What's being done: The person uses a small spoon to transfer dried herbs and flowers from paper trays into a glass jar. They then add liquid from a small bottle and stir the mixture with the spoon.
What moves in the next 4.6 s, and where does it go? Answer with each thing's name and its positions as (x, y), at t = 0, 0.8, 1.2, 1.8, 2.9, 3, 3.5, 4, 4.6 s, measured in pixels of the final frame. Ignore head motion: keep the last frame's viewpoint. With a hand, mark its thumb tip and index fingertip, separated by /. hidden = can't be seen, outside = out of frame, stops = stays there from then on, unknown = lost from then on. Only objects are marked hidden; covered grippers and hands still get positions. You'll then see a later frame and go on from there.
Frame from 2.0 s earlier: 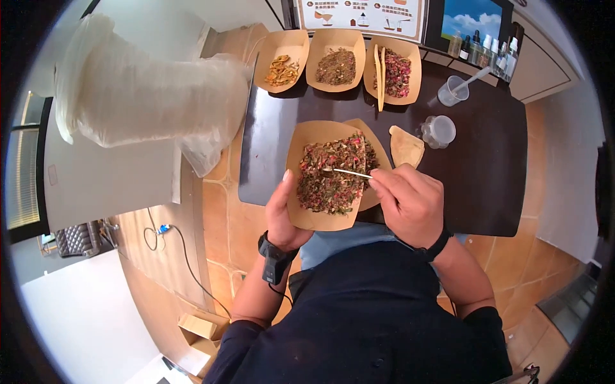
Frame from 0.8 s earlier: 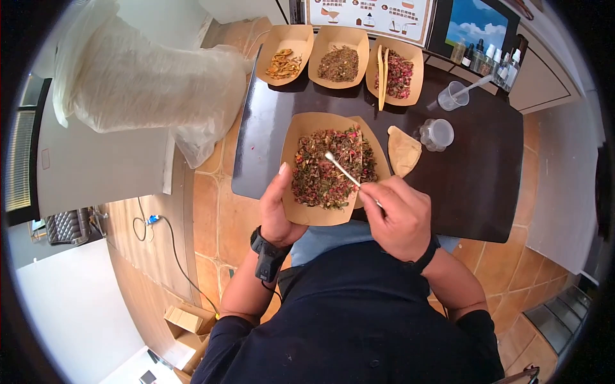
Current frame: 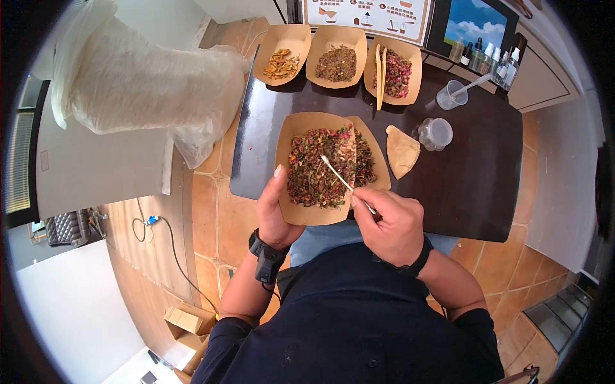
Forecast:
small white spoon: (348, 185) (342, 194) (359, 187) (352, 176) (370, 169) (370, 169) (371, 163) (371, 154) (377, 174)
right hand: (357, 201)/(358, 194) (372, 202)/(370, 193) (383, 196)/(377, 190) (378, 192)/(369, 183) (392, 185)/(389, 175) (389, 184)/(386, 176) (386, 180)/(384, 171) (385, 171)/(384, 162) (391, 190)/(391, 182)

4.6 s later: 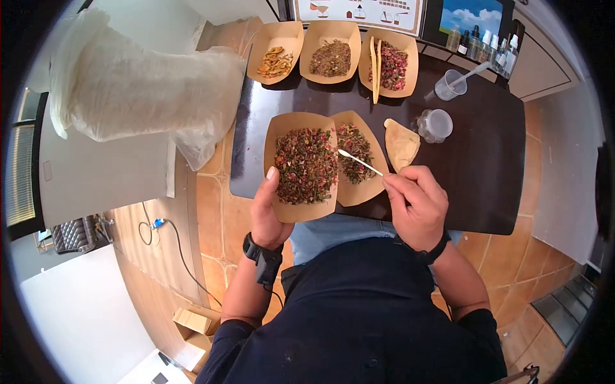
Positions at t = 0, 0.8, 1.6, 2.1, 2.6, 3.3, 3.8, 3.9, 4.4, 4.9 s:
small white spoon: (373, 170) (354, 201) (372, 182) (371, 176) (371, 171) (365, 173) (369, 173) (363, 177) (362, 178) (374, 166)
right hand: (388, 186)/(388, 178) (377, 213)/(372, 207) (389, 198)/(391, 192) (387, 193)/(388, 186) (390, 188)/(390, 180) (381, 186)/(382, 179) (382, 190)/(384, 180) (379, 191)/(382, 182) (376, 193)/(376, 186) (387, 183)/(389, 175)

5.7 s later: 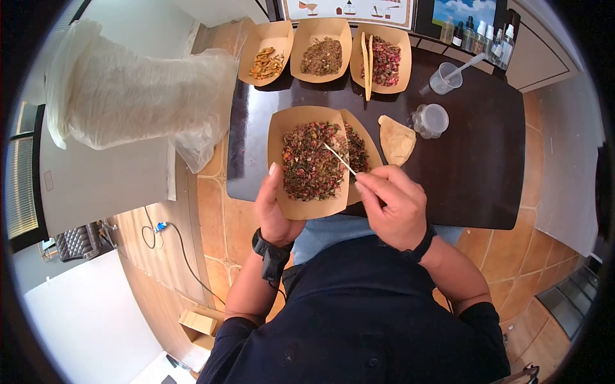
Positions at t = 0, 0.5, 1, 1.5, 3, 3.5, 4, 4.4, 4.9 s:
paper tray of mixed dried herbs: (309, 162) (308, 163) (316, 165) (313, 166) (302, 161) (305, 157) (290, 141) (291, 138) (284, 132)
small white spoon: (350, 169) (336, 196) (336, 192) (361, 154) (355, 173) (368, 168) (376, 163) (382, 160) (389, 158)
left hand: (271, 166)/(296, 145) (267, 164)/(297, 144) (269, 166)/(303, 146) (268, 168)/(301, 147) (259, 156)/(309, 140) (254, 155)/(297, 132) (237, 149)/(282, 118) (247, 145)/(287, 118) (249, 137)/(291, 112)
right hand: (362, 185)/(363, 177) (350, 212)/(349, 205) (355, 204)/(353, 197) (377, 171)/(380, 162) (377, 193)/(377, 184) (386, 185)/(388, 179) (393, 181)/(396, 173) (398, 179)/(401, 171) (406, 178)/(408, 170)

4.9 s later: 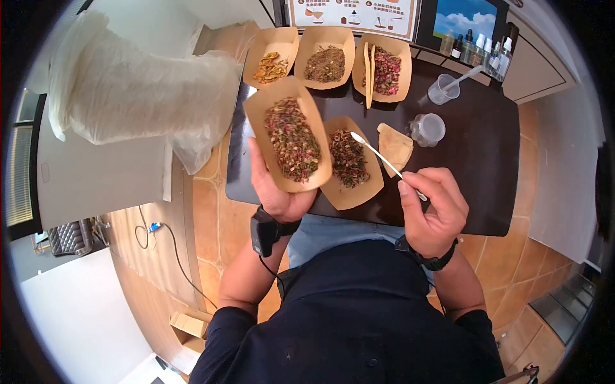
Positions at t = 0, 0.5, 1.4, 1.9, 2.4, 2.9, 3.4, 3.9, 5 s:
paper tray of mixed dried herbs: (288, 135) (304, 138) (302, 140) (261, 138) (258, 149) (272, 128) stops
small white spoon: (388, 163) (387, 164) (386, 166) (388, 165) (377, 160) (299, 155) (269, 120) (269, 134) (269, 134)
paper tray of mixed dried herbs: (348, 163) (348, 163) (348, 163) (348, 163) (348, 163) (348, 163) (348, 163) (348, 163) (368, 151)
left hand: (253, 139)/(295, 116) (259, 137)/(302, 115) (257, 139)/(312, 118) (218, 147)/(271, 109) (228, 151)/(250, 134) (251, 125)/(253, 130) (233, 132)/(235, 130) (229, 164)/(235, 165) (340, 160)/(339, 172)

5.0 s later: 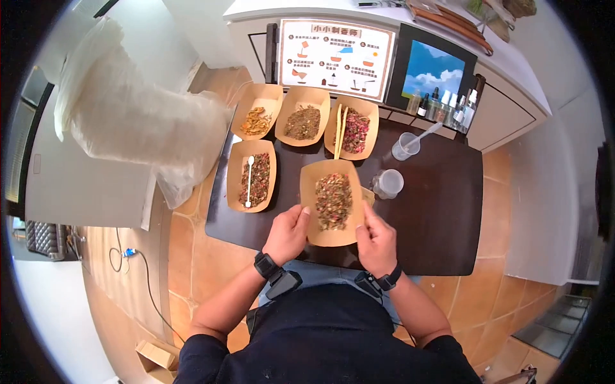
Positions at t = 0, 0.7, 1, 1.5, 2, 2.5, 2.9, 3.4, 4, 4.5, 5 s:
paper tray of mixed dried herbs: (332, 203) (334, 198) (336, 199) (330, 200) (333, 201) (331, 201) (330, 203) (334, 201) (326, 203) (321, 190) (340, 206)
left hand: (307, 209)/(306, 219) (307, 204)/(314, 191) (310, 204)/(318, 189) (308, 203)/(318, 193) (307, 204)/(317, 191) (305, 204)/(318, 194) (306, 204)/(320, 196) (306, 202)/(324, 199) (288, 194)/(331, 187) (303, 180)/(334, 178) (327, 199)/(326, 193)
right hand: (357, 228)/(358, 204) (359, 222)/(364, 198) (360, 223)/(366, 200) (354, 224)/(360, 201) (356, 225)/(360, 205) (358, 225)/(361, 205) (356, 226)/(360, 208) (358, 223)/(361, 205) (357, 221)/(358, 204) (394, 192)/(403, 171) (389, 194)/(403, 170)

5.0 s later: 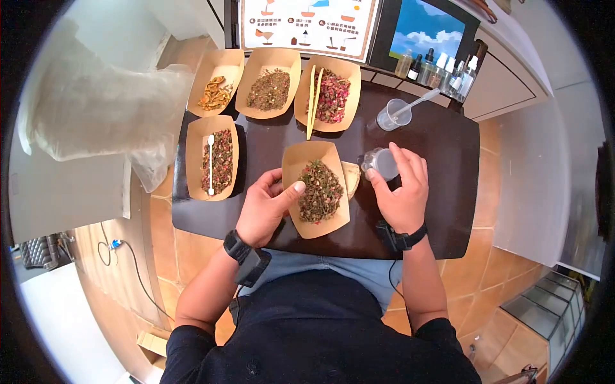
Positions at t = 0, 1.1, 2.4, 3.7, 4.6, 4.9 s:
paper tray of mixed dried herbs: (315, 189) (276, 197) (299, 171) stops
beige triangular pouch: (351, 178) (331, 192) (432, 135) stops
small clear glass jar: (376, 166) (384, 180) (384, 180) (334, 218) (298, 227) (273, 214)
round translucent jar lid: (386, 163) (395, 179) (395, 179) (356, 225) (320, 239) (401, 167)
left hand: (299, 184)/(299, 173) (242, 199)/(241, 191) (271, 187)/(269, 179) (326, 190)/(350, 204) (284, 197)/(308, 214) (247, 190)/(275, 198)
right hand: (374, 174)/(391, 146) (340, 220)/(335, 201) (440, 163)/(441, 152) (343, 227)/(362, 212) (317, 257)/(311, 235) (385, 177)/(403, 171)

